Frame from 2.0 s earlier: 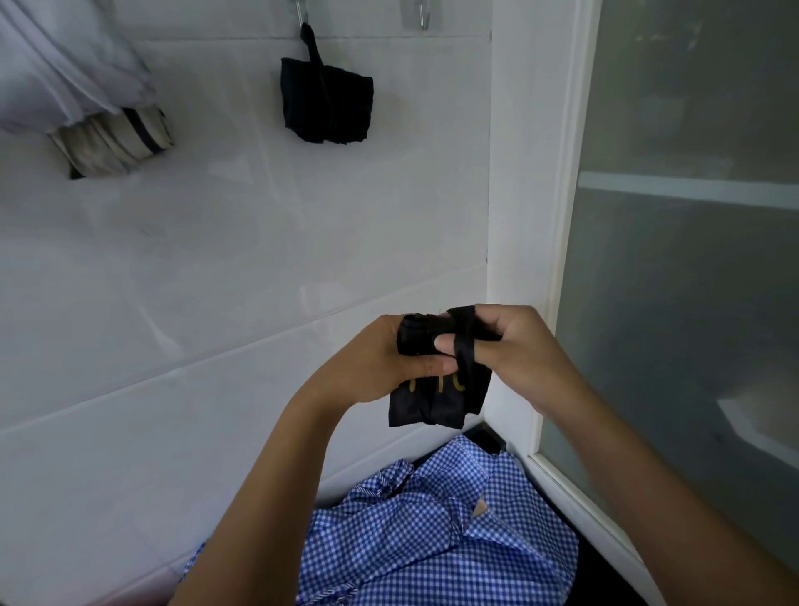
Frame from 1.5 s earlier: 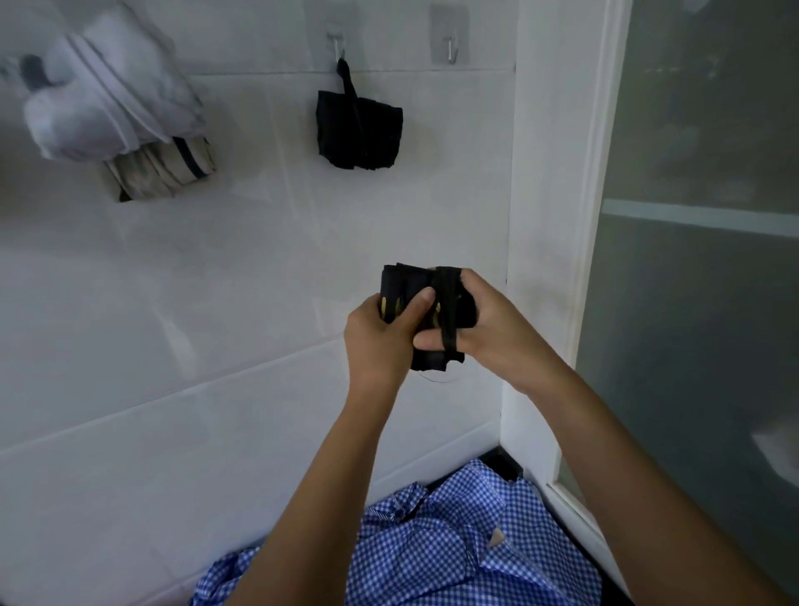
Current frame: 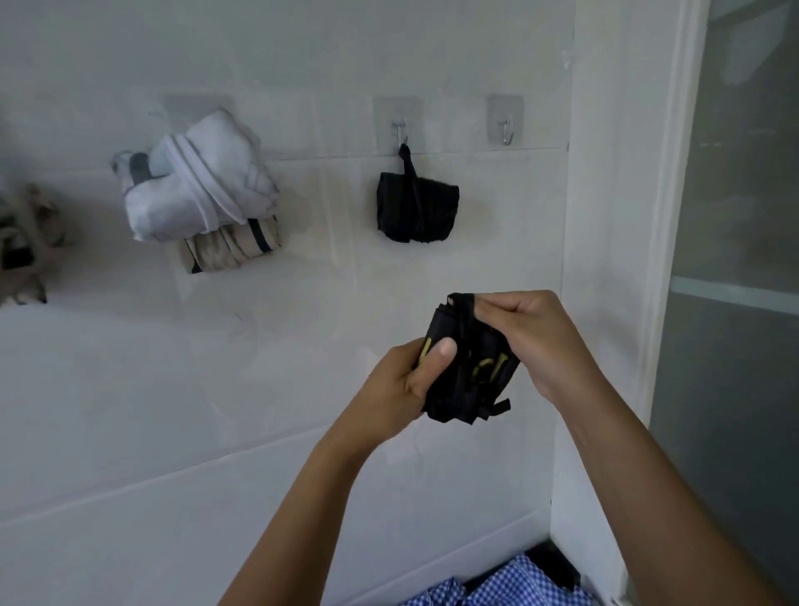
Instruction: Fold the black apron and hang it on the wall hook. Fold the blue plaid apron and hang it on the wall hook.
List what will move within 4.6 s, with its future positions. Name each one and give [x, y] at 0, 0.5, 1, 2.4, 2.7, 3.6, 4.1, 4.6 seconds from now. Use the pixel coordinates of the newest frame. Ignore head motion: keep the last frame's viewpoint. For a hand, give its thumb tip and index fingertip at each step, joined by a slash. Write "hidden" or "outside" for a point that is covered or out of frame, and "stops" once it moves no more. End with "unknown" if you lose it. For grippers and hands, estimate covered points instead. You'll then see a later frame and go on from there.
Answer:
folded black apron with yellow lettering: [468, 362] [436, 238] [417, 203] [420, 212] stops
blue plaid apron: [512, 587] [512, 587] [512, 587] [512, 587] [512, 587] [512, 587] outside hidden
left hand: [463, 344]/[438, 383] [459, 228]/[450, 252] [424, 187]/[430, 208] [416, 237]/[414, 254] [410, 380]/[385, 391] outside outside outside
right hand: [467, 301]/[454, 305] [443, 170]/[434, 152] [414, 134]/[413, 150] [426, 161]/[428, 136] [496, 308]/[504, 290] outside outside outside

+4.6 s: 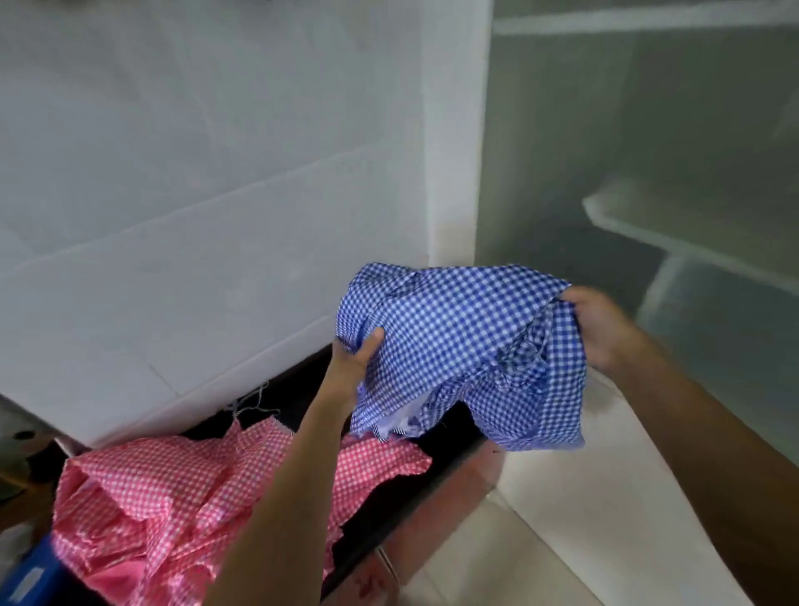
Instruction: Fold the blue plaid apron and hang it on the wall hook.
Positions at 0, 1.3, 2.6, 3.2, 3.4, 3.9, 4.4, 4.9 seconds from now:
blue plaid apron: [464, 350] [495, 454] [485, 545] [594, 505] [609, 535] [530, 505] [511, 511] [544, 513]
left hand: [389, 327]/[371, 330] [389, 344]/[370, 379] [382, 436]/[339, 384] [487, 442]/[423, 398] [484, 449]/[475, 447] [397, 310]/[405, 314] [419, 274]/[429, 291] [439, 342]/[428, 318]
right hand: [540, 301]/[518, 303] [582, 336]/[583, 339] [497, 364]/[472, 344] [606, 367]/[543, 303] [602, 369]/[545, 313] [659, 333]/[603, 307] [614, 396]/[578, 363] [603, 228]/[608, 260]

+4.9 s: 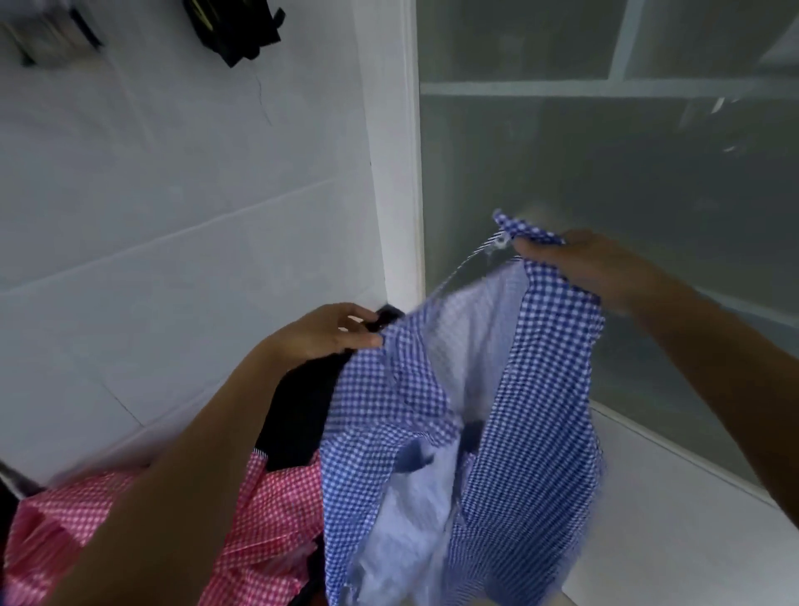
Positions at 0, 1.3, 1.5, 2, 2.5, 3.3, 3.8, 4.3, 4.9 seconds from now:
blue plaid apron: [464, 444] [551, 449] [536, 446] [552, 422] [564, 435] [565, 453] [532, 467] [507, 477] [479, 439]
left hand: [389, 340]/[381, 325] [461, 380]/[452, 388] [405, 272]/[417, 282] [483, 308]/[491, 301] [471, 375]/[486, 366] [455, 388]/[466, 359] unknown
right hand: [505, 242]/[517, 267] [647, 334]/[607, 294] [654, 304]/[674, 284] [565, 270]/[557, 278] [599, 237]/[602, 234] [668, 342]/[663, 337] unknown

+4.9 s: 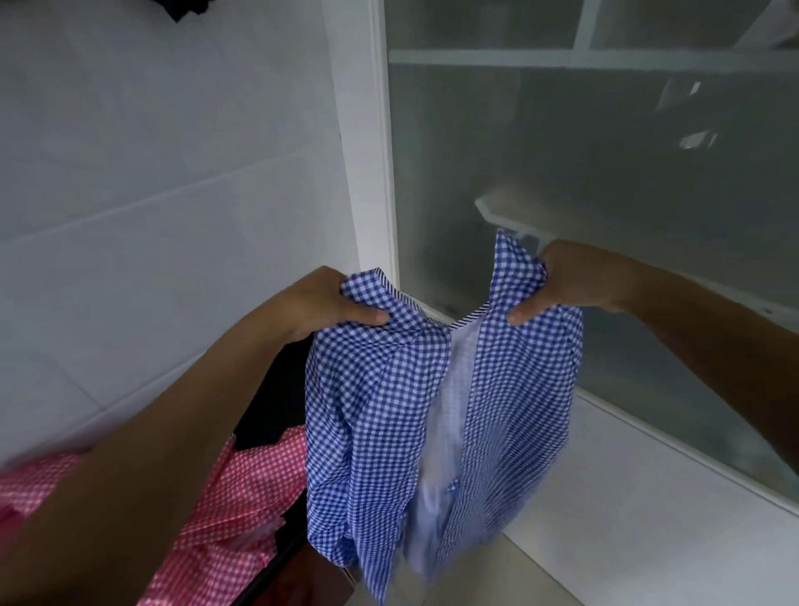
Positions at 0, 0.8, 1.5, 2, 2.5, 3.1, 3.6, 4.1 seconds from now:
blue plaid apron: [437, 412] [443, 409] [386, 406] [222, 341] [282, 308] [341, 347] [343, 378] [284, 397]
left hand: [391, 319]/[377, 312] [407, 379]/[416, 359] [327, 440]/[335, 400] unknown
right hand: [506, 324]/[516, 307] [415, 300]/[411, 292] [415, 253]/[402, 228] [266, 241]/[252, 222] [325, 166]/[328, 182] [367, 274]/[365, 277] [336, 300]/[352, 299] [332, 294]/[336, 297]

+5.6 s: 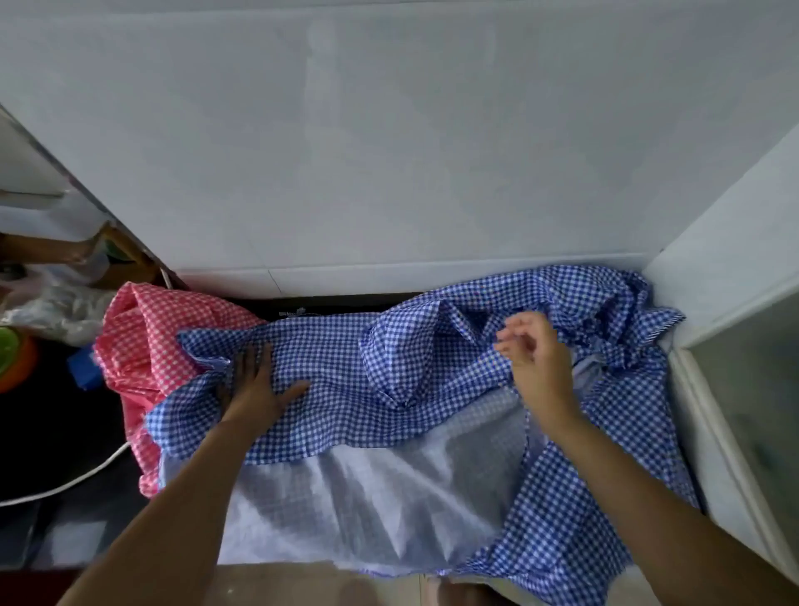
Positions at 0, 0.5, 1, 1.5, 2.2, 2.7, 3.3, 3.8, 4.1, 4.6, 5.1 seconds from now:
blue plaid apron: [418, 425] [391, 431] [386, 427] [390, 427] [373, 448] [383, 438] [364, 464] [383, 493] [394, 465] [391, 450] [364, 459]
left hand: [309, 379]/[263, 341] [359, 426]/[315, 376] [361, 450]/[327, 386] [358, 469]/[326, 387] [356, 468]/[322, 391] [355, 486]/[364, 453] [409, 587]/[412, 582] outside/[206, 557] [220, 483]/[198, 488] [163, 461]/[156, 445] [394, 482]/[384, 436]
right hand: [508, 334]/[504, 325] [552, 339]/[546, 354] [544, 355]/[544, 365] [632, 372]/[637, 377] [525, 352]/[498, 341] [511, 568]/[494, 513] [566, 473]/[557, 474] [637, 417]/[644, 410] [491, 450]/[497, 411] [427, 463]/[430, 421] [508, 513]/[494, 491]

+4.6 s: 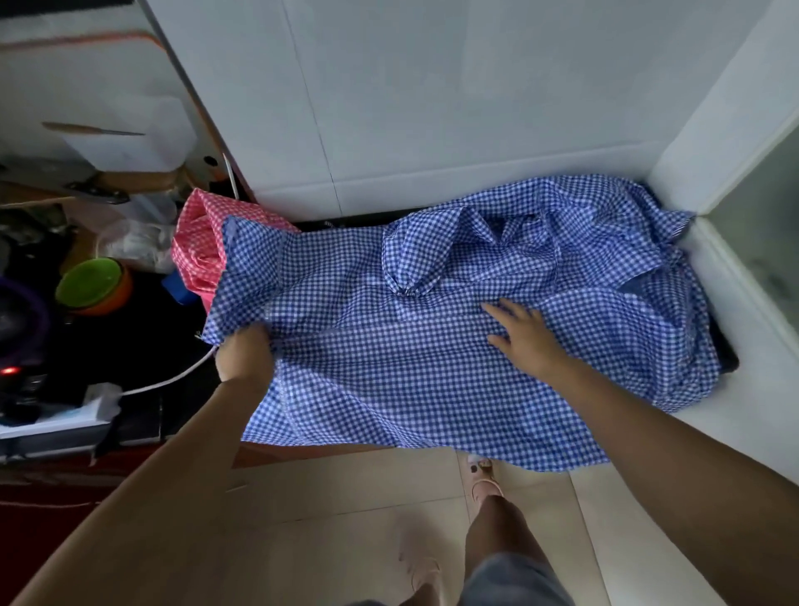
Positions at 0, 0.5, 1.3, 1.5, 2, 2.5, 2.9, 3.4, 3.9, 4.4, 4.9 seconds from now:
blue plaid apron: [456, 325] [434, 332] [393, 331] [393, 333] [383, 334] [381, 333] [387, 326] [378, 325] [386, 330] [416, 332] [432, 321]
left hand: [265, 344]/[256, 334] [463, 345]/[448, 314] [363, 338]/[356, 316] [363, 354]/[375, 304] [360, 331]/[372, 296] [400, 332]/[382, 299] [387, 344]/[432, 312] [481, 361]/[449, 308] [472, 349]/[493, 292] [601, 445]/[637, 424] [575, 336]/[581, 334]
right hand: [487, 333]/[484, 302] [567, 346]/[552, 333] [690, 375]/[700, 399] [670, 332]/[681, 311] [629, 309]/[647, 292] [667, 293]/[676, 306] [691, 386]/[690, 377] [597, 419]/[609, 403] [585, 450]/[577, 452] [612, 421]/[603, 424] [664, 577]/[690, 581]

